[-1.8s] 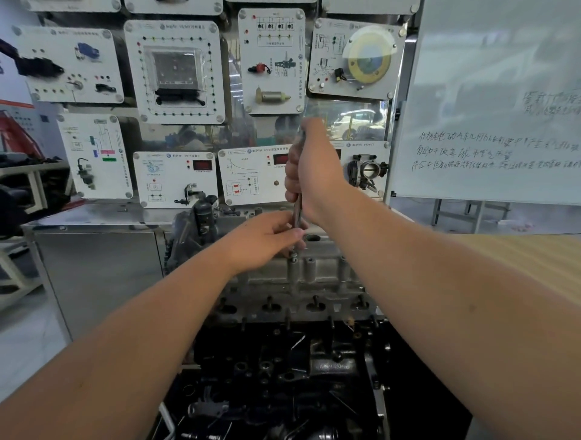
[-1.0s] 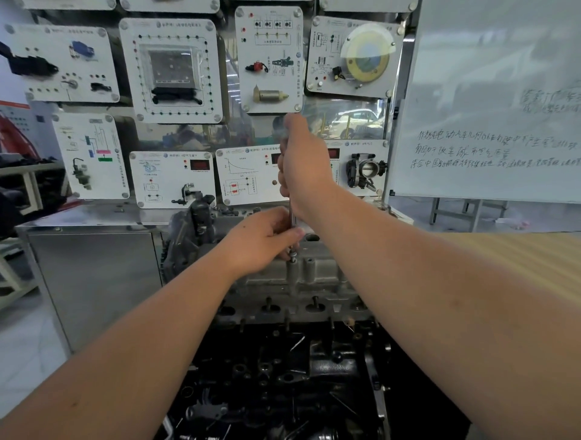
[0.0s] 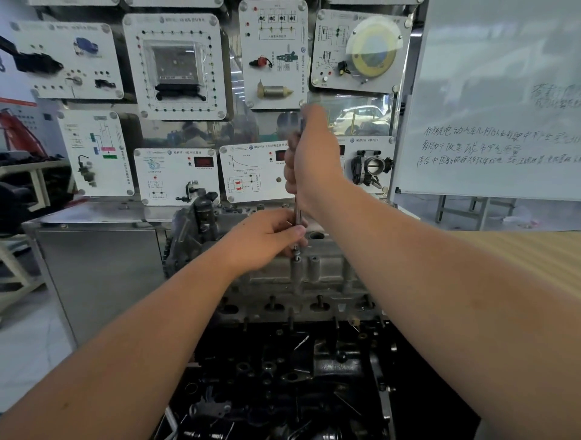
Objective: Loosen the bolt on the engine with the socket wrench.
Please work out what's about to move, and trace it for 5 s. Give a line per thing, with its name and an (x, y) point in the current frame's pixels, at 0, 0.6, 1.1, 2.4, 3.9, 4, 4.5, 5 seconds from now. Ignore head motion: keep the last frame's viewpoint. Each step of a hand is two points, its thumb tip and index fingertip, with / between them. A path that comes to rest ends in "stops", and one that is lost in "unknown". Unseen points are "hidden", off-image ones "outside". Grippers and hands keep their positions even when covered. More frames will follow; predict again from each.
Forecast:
left hand: (301, 227)/(307, 229) (305, 227)/(309, 231) (312, 221)/(307, 227) (314, 223)/(301, 234) (302, 226)/(304, 233) (308, 223)/(300, 233) (302, 226)/(305, 232) (299, 225)/(308, 228)
right hand: (300, 114)/(300, 144) (306, 116)/(303, 139) (304, 117)/(296, 138) (296, 119)/(291, 135) (282, 122)/(290, 139) (278, 123)/(283, 140) (283, 120)/(289, 137) (296, 120)/(296, 138)

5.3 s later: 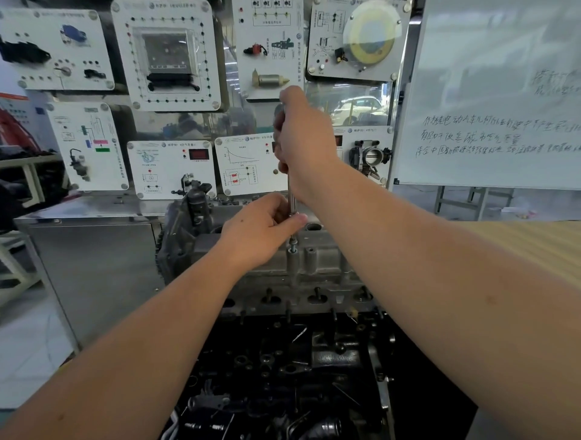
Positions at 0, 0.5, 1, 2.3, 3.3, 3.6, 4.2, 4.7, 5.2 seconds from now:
left hand: (307, 213)/(293, 218) (304, 215)/(299, 224) (296, 214)/(302, 226) (304, 213)/(294, 212) (300, 210)/(300, 224) (306, 206)/(305, 220) (299, 207)/(303, 213) stops
right hand: (283, 106)/(281, 123) (280, 100)/(290, 123) (277, 74)/(289, 135) (275, 151)/(279, 132) (284, 157)/(287, 132) (284, 158)/(289, 119) (281, 157)/(283, 135) (286, 152)/(288, 146) (286, 152)/(286, 117)

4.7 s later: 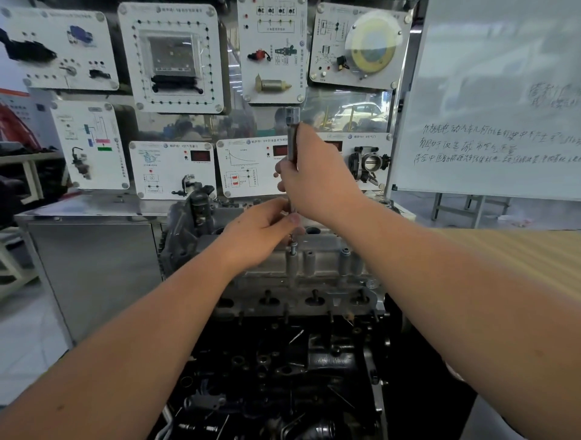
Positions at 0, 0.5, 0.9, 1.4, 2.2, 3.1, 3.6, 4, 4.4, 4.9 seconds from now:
right hand: (288, 158)/(290, 152) (289, 158)/(289, 124) (289, 159)/(287, 138) (290, 163)/(290, 147) (280, 161)/(286, 139) (292, 160)/(293, 151) (290, 157)/(291, 149) (290, 154)/(291, 152) (288, 154)/(290, 147) (291, 161)/(287, 147)

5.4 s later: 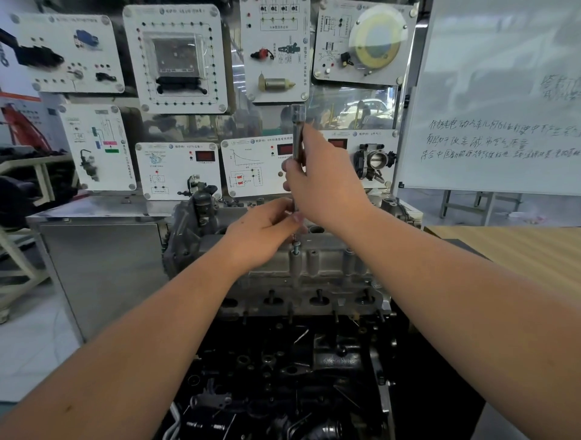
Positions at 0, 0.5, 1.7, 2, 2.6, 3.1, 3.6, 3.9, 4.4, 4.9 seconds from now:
left hand: (303, 213)/(308, 216) (304, 211)/(309, 218) (306, 215)/(307, 217) (307, 212)/(307, 217) (301, 213)/(306, 215) (303, 210)/(306, 220) (301, 212)/(307, 220) (309, 219)/(301, 222) (310, 218)/(296, 222) (309, 217)/(301, 221)
right hand: (293, 158)/(292, 143) (295, 156)/(295, 142) (294, 160)/(292, 156) (291, 157)/(294, 157) (294, 155)/(295, 148) (291, 149)/(295, 146) (291, 152)/(297, 144) (286, 153)/(290, 136) (280, 150)/(288, 119) (281, 154)/(289, 148)

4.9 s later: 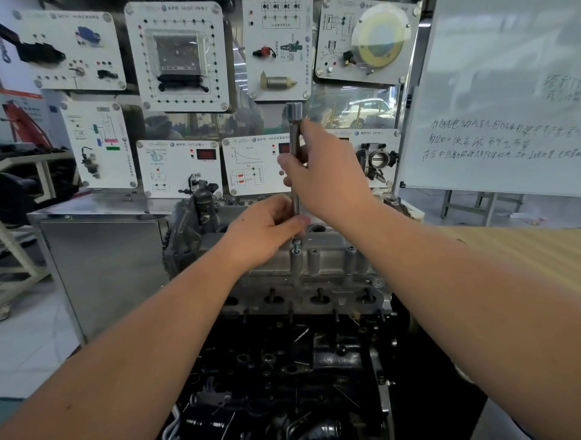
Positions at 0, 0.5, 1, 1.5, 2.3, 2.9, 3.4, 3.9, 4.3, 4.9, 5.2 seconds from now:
right hand: (283, 152)/(291, 146) (287, 151)/(296, 127) (290, 157)/(292, 132) (290, 162)/(292, 134) (281, 153)/(287, 140) (279, 153)/(287, 137) (287, 146)/(298, 137) (295, 148)/(291, 147) (291, 143)/(295, 141) (287, 145)/(292, 146) (285, 151)/(289, 152)

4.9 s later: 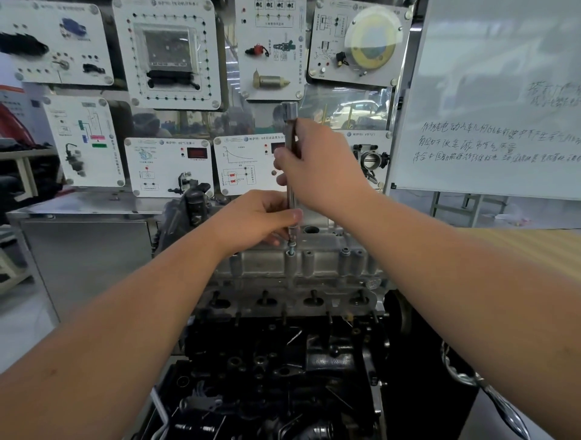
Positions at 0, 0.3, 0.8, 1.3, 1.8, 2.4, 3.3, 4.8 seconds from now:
right hand: (282, 145)/(287, 146) (280, 151)/(284, 152) (288, 151)/(287, 148) (291, 150)/(291, 144) (292, 154)/(293, 151) (276, 147)/(287, 143) (295, 152)/(293, 144) (294, 156)/(292, 148)

